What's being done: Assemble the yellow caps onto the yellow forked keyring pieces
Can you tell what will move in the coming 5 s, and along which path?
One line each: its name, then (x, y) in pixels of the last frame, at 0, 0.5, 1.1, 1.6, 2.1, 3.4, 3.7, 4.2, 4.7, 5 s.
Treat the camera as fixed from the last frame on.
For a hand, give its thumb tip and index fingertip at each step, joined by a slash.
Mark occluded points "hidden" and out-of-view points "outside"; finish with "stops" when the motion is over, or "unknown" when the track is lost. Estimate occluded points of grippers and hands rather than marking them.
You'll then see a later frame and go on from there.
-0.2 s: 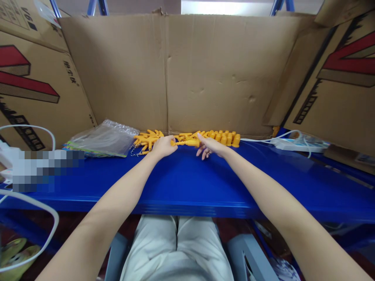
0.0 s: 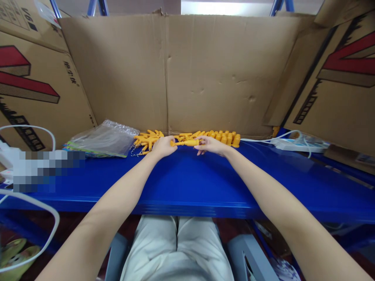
yellow T-handle corkscrew: (177, 144) (179, 145) (178, 146) (178, 145) (177, 145) (177, 144) (177, 144) (182, 141) (176, 128) (173, 134)
yellow plastic cap: (193, 143) (194, 145) (192, 146) (192, 145) (191, 144) (191, 144) (191, 143) (197, 138) (183, 131) (177, 139)
left hand: (174, 146)/(174, 144) (176, 148)/(176, 145) (175, 148)/(175, 145) (177, 149)/(175, 145) (178, 148)/(174, 144) (178, 149)/(176, 143) (178, 149)/(175, 142) (179, 148)/(177, 133) (170, 150)/(173, 149) (172, 150)/(172, 150)
right hand: (192, 146)/(192, 142) (197, 134)/(195, 152) (193, 142)/(196, 150) (196, 136)/(195, 153) (191, 150)/(195, 143) (194, 141)/(201, 143) (194, 140)/(198, 142) (200, 133)/(202, 135) (180, 134)/(181, 130) (176, 142)/(174, 140)

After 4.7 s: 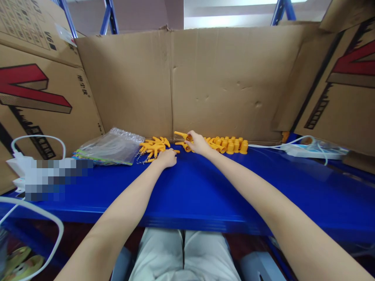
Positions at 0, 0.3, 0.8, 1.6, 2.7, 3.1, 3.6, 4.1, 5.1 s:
yellow plastic cap: (189, 137) (182, 146) (181, 147) (182, 148) (182, 148) (182, 148) (182, 148) hidden hidden
yellow T-handle corkscrew: hidden hidden hidden (170, 154) (176, 159) (175, 159) (176, 156) (175, 149) (176, 148)
yellow plastic cap: hidden hidden hidden (220, 149) (216, 156) (207, 153) (201, 154) (197, 154) (200, 154)
left hand: (176, 157)/(178, 155) (177, 157)/(177, 156) (172, 158)/(175, 156) (175, 152)/(176, 144) (174, 151)/(179, 148) (175, 151)/(179, 148) (173, 148)/(177, 145) (170, 146)/(173, 141) (171, 149)/(175, 141)
right hand: (186, 141)/(186, 137) (181, 149)/(179, 146) (182, 148)/(181, 147) (218, 147)/(218, 140) (215, 157)/(213, 155) (201, 160)/(204, 153) (201, 159)/(199, 155) (197, 158)/(194, 154) (201, 158)/(199, 155)

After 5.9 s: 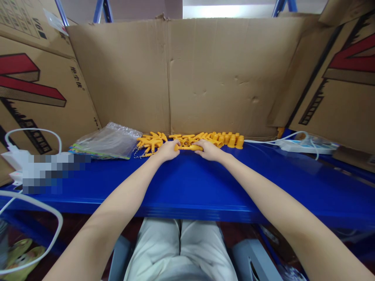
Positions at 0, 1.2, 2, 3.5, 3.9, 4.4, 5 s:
right hand: (196, 151)/(191, 145) (199, 135)/(199, 150) (196, 146)/(196, 145) (196, 150)/(194, 144) (196, 148)/(195, 147) (197, 139)/(199, 151) (195, 145)/(196, 150)

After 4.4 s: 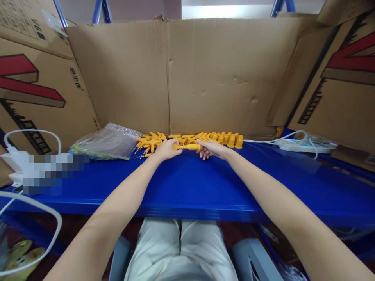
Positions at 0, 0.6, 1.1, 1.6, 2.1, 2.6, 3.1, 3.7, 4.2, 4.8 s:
yellow T-handle corkscrew: (179, 147) (178, 147) (180, 145) (206, 125) (203, 133) (204, 134) (204, 135) (204, 135) hidden hidden
yellow plastic cap: (193, 147) (192, 146) (195, 143) (218, 125) (213, 138) (212, 138) hidden hidden hidden hidden
yellow plastic cap: hidden hidden hidden hidden hidden hidden (230, 140) (226, 146) (222, 146) (205, 148)
left hand: (182, 151)/(178, 146) (181, 151)/(178, 147) (184, 152)/(181, 139) (181, 151)/(181, 152) (182, 152)/(182, 153) (182, 152)/(182, 153) (182, 152)/(182, 154) (182, 153)/(182, 154) (161, 155)/(163, 150) (160, 155)/(165, 151)
right hand: (196, 139)/(198, 151) (194, 145)/(196, 150) (198, 139)/(197, 139) (216, 126)/(219, 122) (212, 142)/(208, 137) (209, 141)/(208, 134) (229, 141)/(226, 136) (223, 149)/(223, 147) (219, 152)/(217, 150) (203, 155)/(203, 152)

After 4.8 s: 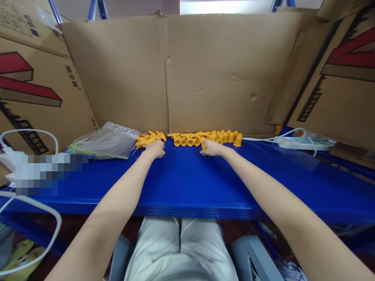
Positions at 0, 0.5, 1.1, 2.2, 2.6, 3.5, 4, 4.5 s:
yellow T-handle corkscrew: hidden (159, 137) (162, 134) (178, 148) (176, 151) (177, 147) stops
yellow plastic cap: (204, 147) (204, 147) (204, 147) (198, 149) (198, 148) (194, 147) stops
left hand: (159, 154)/(164, 150) (161, 144)/(166, 135) (163, 135)/(163, 126) (179, 152)/(179, 150) (174, 153)/(176, 151) (175, 151)/(177, 147) stops
right hand: (203, 153)/(202, 150) (202, 153)/(201, 151) (200, 151)/(200, 145) (204, 150)/(198, 148) (204, 149)/(197, 146) (193, 149)/(188, 144) (194, 149)/(194, 144) (196, 136)/(198, 150)

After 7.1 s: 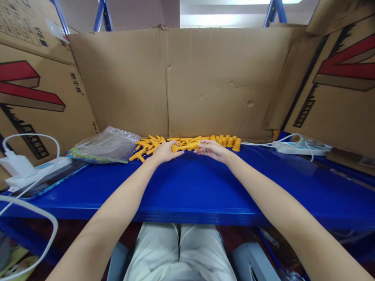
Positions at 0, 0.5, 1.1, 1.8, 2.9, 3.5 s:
yellow T-handle corkscrew: (178, 148) (199, 125) (200, 136) stops
yellow plastic cap: (193, 146) (205, 129) (204, 141) stops
yellow T-handle corkscrew: (138, 155) (138, 155) (138, 155) (138, 155) hidden (154, 150)
yellow plastic cap: hidden hidden hidden hidden (223, 147) (215, 139)
left hand: (184, 152)/(179, 145) (179, 149)/(180, 145) (180, 152)/(181, 152) (179, 153)/(180, 154) unknown
right hand: (197, 144)/(198, 142) (203, 133)/(202, 126) (222, 138)/(214, 132) (225, 146)/(220, 143) (220, 153)/(222, 152) (216, 143)/(215, 138)

